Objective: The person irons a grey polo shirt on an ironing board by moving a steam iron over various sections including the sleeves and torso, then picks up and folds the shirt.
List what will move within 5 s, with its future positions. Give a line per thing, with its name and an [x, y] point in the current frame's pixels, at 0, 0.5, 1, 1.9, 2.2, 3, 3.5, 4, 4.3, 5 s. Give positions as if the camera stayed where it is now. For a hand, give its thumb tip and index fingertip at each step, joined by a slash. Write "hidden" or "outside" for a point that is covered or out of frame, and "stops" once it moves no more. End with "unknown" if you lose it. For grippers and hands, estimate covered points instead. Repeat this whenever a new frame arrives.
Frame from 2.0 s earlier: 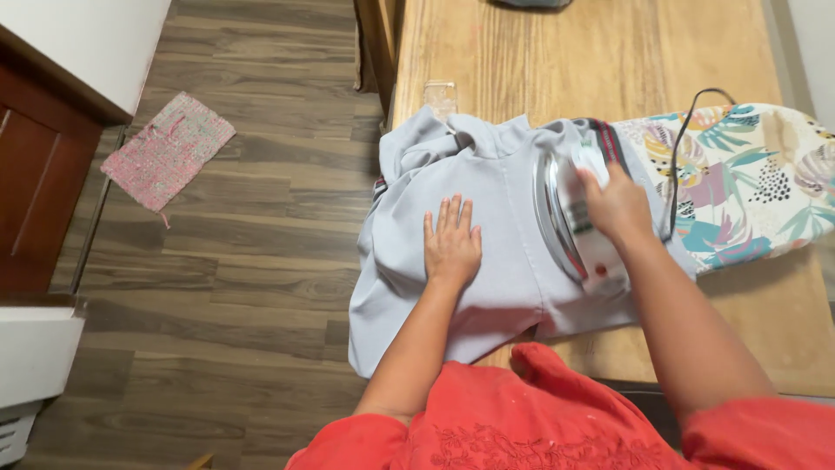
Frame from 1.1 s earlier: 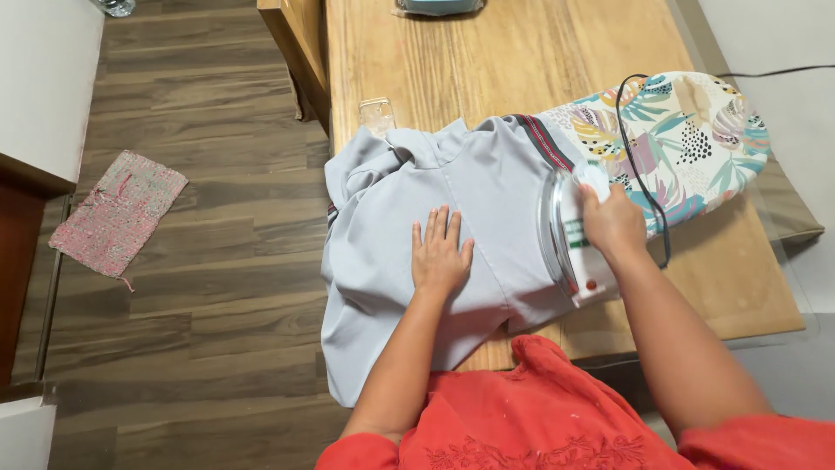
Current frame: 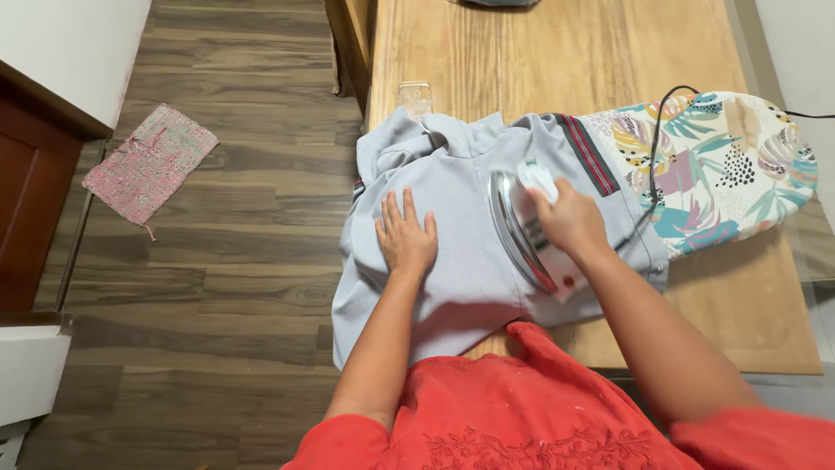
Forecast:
grey polo shirt with striped trim: [476, 235] [476, 235] [476, 235] [476, 235] [476, 235] [488, 234] [472, 260] [475, 275] [452, 251] [484, 228]
white steam iron: [538, 232] [517, 243] [506, 251] [698, 213] [690, 192] [684, 184] stops
left hand: [430, 213]/[405, 187] [413, 206]/[389, 185] [414, 206]/[392, 183] [545, 274]/[541, 248] [459, 292]/[441, 277] [371, 254]/[372, 257] [387, 342]/[380, 340] [475, 222]/[463, 212] [516, 295]/[517, 283] [378, 217]/[365, 215]
right hand: [530, 191]/[552, 188] [500, 204]/[524, 202] [491, 212]/[516, 208] [707, 180]/[729, 172] [678, 177]/[708, 148] [573, 217]/[589, 205] [610, 298]/[614, 296] [545, 232]/[550, 229] [541, 232]/[539, 216] [591, 211]/[599, 187]

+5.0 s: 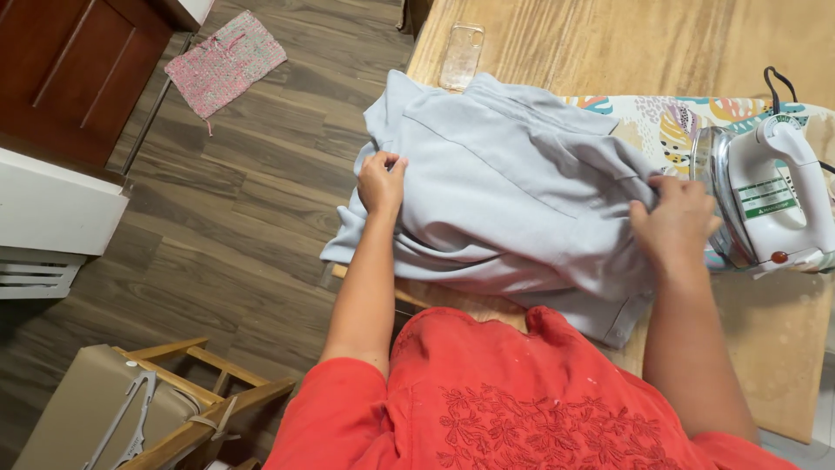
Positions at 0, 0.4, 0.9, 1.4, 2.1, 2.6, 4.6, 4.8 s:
grey polo shirt with striped trim: [509, 196] [496, 209] [495, 217] [496, 216] [454, 212] [271, 244] [249, 127] [433, 17]
left hand: [407, 163]/[394, 158] [447, 224]/[440, 223] [424, 237]/[421, 234] [341, 214]/[350, 217] [237, 284]/[238, 272] [109, 462]/[85, 455] [89, 279]/[63, 279] [234, 219]/[213, 214]
right hand: [635, 207]/[653, 183] [601, 213]/[621, 192] [592, 188]/[604, 178] [491, 173]/[501, 167] [426, 173]/[437, 160] [165, 148]/[116, 118] outside outside

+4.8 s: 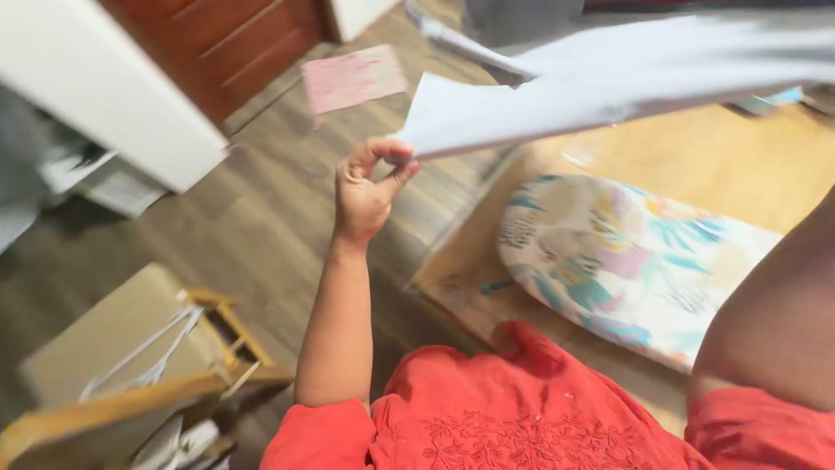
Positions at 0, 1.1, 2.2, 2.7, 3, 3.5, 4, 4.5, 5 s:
grey polo shirt with striped trim: [613, 78] [612, 180] [610, 180] [608, 182] [608, 183] [607, 173] [615, 177] [599, 172] [599, 172]
white steam iron: [814, 348] [814, 348] [814, 348] [814, 348] [814, 348] [814, 348] [814, 348] [792, 337] [767, 342]
left hand: [413, 168]/[404, 156] [527, 153]/[505, 147] [466, 221]/[471, 212] [467, 157]/[460, 161] [484, 146]/[476, 136] [525, 138]/[515, 131] [564, 261]/[568, 247] [591, 290]/[597, 253] [552, 249]/[552, 234]
right hand: outside [635, 204]/[649, 204] [612, 286]/[606, 266] [587, 266]/[593, 250] [582, 266]/[595, 244] [622, 183]/[634, 188] [581, 230]/[595, 210] [779, 265]/[826, 264] [821, 282]/[834, 313]

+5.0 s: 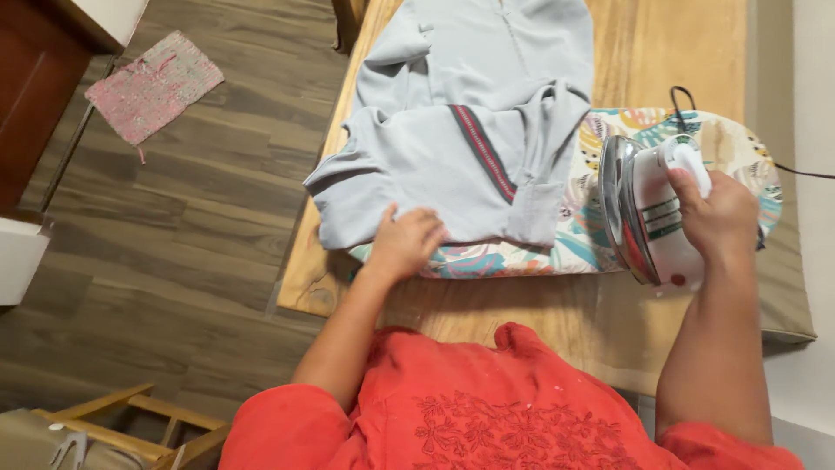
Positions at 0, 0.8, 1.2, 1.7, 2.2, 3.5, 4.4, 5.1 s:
grey polo shirt with striped trim: [457, 131] [457, 131] [457, 131] [457, 131] [457, 131] [457, 131] [457, 131] [478, 146]
white steam iron: [656, 213] [458, 213] [457, 212] [467, 218] [482, 231] [457, 211] [640, 251] [643, 199]
left hand: [442, 236]/[438, 218] [384, 193]/[371, 152] [383, 196]/[375, 151] [382, 197]/[378, 152] [380, 198]/[378, 154] [384, 196]/[382, 152] [460, 262]/[473, 236] [370, 144]/[357, 139]
right hand: [666, 169]/[686, 188] [454, 193]/[490, 197] [459, 191]/[494, 198] [475, 183]/[510, 200] [496, 189]/[528, 214] [454, 187]/[486, 191] [654, 206]/[680, 224] [461, 288]/[464, 298]

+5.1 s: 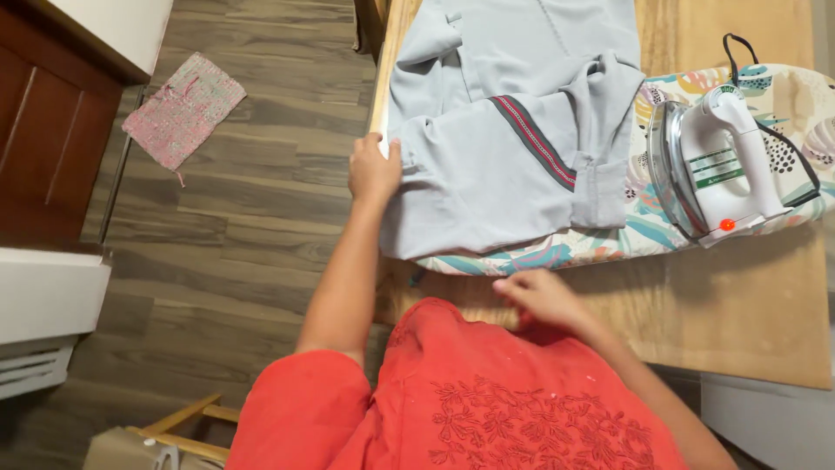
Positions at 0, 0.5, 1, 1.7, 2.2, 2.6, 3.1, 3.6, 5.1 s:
grey polo shirt with striped trim: [509, 131] [507, 139] [496, 125] [556, 69] [453, 152] [471, 67] [459, 168] [485, 171] [488, 163]
left hand: [403, 142]/[389, 137] [413, 144]/[394, 149] [379, 110]/[389, 111] outside [318, 207]/[318, 199] [220, 74]/[245, 60] [283, 276]/[292, 269] [398, 190]/[393, 170] [510, 98]/[494, 107]
right hand: [507, 278]/[509, 287] [409, 258]/[381, 276] [397, 243]/[380, 266] [737, 71]/[695, 40] [668, 199]/[640, 180] outside [655, 241]/[629, 233] [631, 204]/[639, 197] [557, 164]/[596, 132]

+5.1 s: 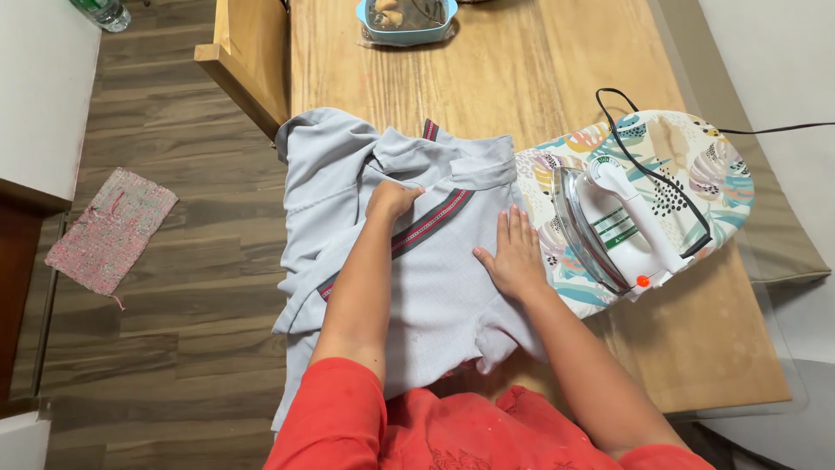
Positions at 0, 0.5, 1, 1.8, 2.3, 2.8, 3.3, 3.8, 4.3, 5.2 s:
grey polo shirt with striped trim: [417, 255] [416, 253] [396, 256] [402, 267] [393, 265] [396, 268] [400, 267] [399, 265] [403, 271] [412, 252]
white steam iron: [611, 227] [611, 227] [591, 230] [523, 221] [513, 235] [487, 246] [531, 224] [531, 221] [602, 217] [623, 232]
left hand: [422, 192]/[410, 201] [407, 180]/[398, 175] [496, 264]/[487, 203] [363, 222]/[359, 227] [355, 225]/[350, 226] [358, 224]/[352, 226] [360, 224]/[354, 224] [360, 225]/[354, 225] [418, 229]/[417, 216] [424, 178]/[435, 166]
right hand: [478, 249]/[506, 213] [485, 246]/[516, 210] [586, 180]/[615, 190] [495, 197]/[520, 184] [492, 225]/[513, 212] [464, 249]/[480, 228] [504, 213]/[525, 193] [503, 209]/[524, 194] [592, 191]/[622, 184] [523, 293]/[522, 284]

